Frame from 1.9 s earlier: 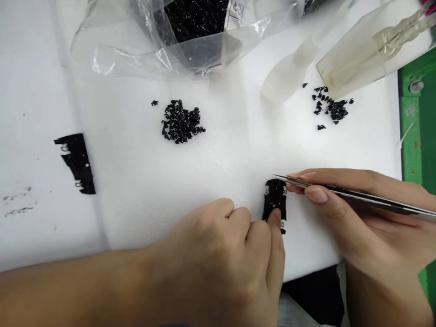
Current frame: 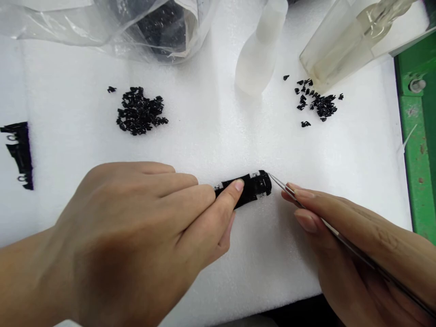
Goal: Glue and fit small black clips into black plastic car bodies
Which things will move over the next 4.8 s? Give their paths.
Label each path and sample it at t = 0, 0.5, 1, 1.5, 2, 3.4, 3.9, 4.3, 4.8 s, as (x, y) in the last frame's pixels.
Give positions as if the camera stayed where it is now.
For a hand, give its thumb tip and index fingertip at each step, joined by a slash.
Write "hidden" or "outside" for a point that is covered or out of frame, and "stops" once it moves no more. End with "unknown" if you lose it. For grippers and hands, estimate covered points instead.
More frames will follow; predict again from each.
metal tweezers: hidden (355, 253) (389, 143) (265, 111) (265, 111) (265, 111) (265, 111) (253, 91) hidden
left hand: (227, 215)/(230, 204) (226, 215)/(226, 206) (227, 210)/(234, 196) (215, 208)/(238, 189) (220, 203)/(231, 195) (219, 205)/(238, 191) (219, 207)/(241, 189) stops

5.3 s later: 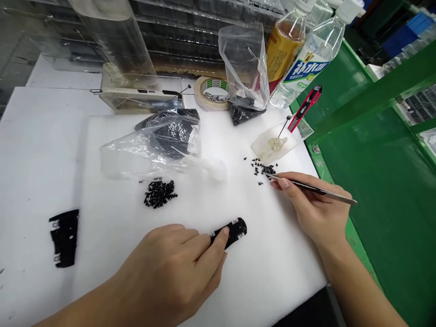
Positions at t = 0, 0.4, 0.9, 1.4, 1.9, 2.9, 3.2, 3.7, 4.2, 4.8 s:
metal tweezers: (312, 189) (317, 192) (312, 198) (311, 197) (316, 201) (308, 248) (308, 249) (305, 246) (306, 248) (306, 253)
small black clip: hidden hidden (262, 179) (262, 179) (263, 183) (245, 236) (246, 236) hidden hidden hidden
left hand: (217, 248)/(231, 234) (216, 248)/(230, 234) (217, 249)/(230, 236) (218, 250)/(228, 235) (216, 248)/(227, 235) (217, 245)/(222, 239) (219, 244)/(222, 240) stops
right hand: (278, 182)/(278, 174) (281, 187)/(282, 178) (280, 192)/(279, 181) (279, 191)/(281, 179) (283, 196)/(284, 184) (272, 248)/(263, 244) (272, 246)/(262, 243) (273, 243)/(265, 242) (272, 244)/(261, 240) (271, 246)/(261, 244)

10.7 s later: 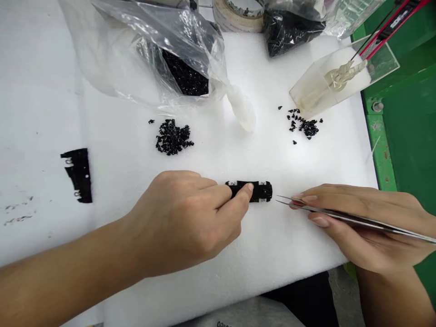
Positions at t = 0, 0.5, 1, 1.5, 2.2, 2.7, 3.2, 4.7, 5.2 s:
metal tweezers: (358, 220) (276, 150) stops
thin glue needle: (369, 37) (369, 37) (403, 29) (363, 108) (324, 187) (321, 186) outside hidden (368, 45)
left hand: (236, 204)/(248, 195) (237, 202)/(244, 196) (234, 203)/(239, 200) (238, 204)/(239, 199) (240, 204)/(241, 199) (240, 205)/(241, 199) (239, 199)/(250, 179) unknown
right hand: (315, 214)/(322, 205) (303, 155)/(317, 124) (387, 16)/(373, 45) unknown

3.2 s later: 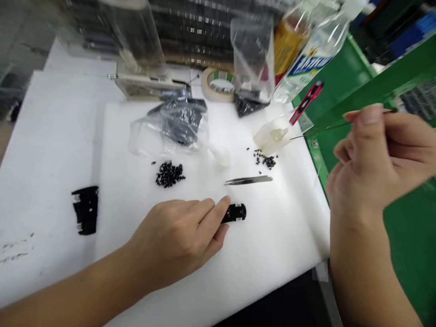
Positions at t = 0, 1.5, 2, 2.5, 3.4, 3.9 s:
thin glue needle: (339, 124) hidden (288, 122) stops
small white squeeze bottle: (221, 156) (221, 156) (221, 156) (221, 156) (331, 188) (332, 215)
black plastic car body: hidden hidden hidden (51, 272) (225, 248) (241, 237)
left hand: (222, 219)/(230, 203) outside outside (32, 266)/(27, 287) (217, 274)/(202, 283) (207, 217)/(232, 208)

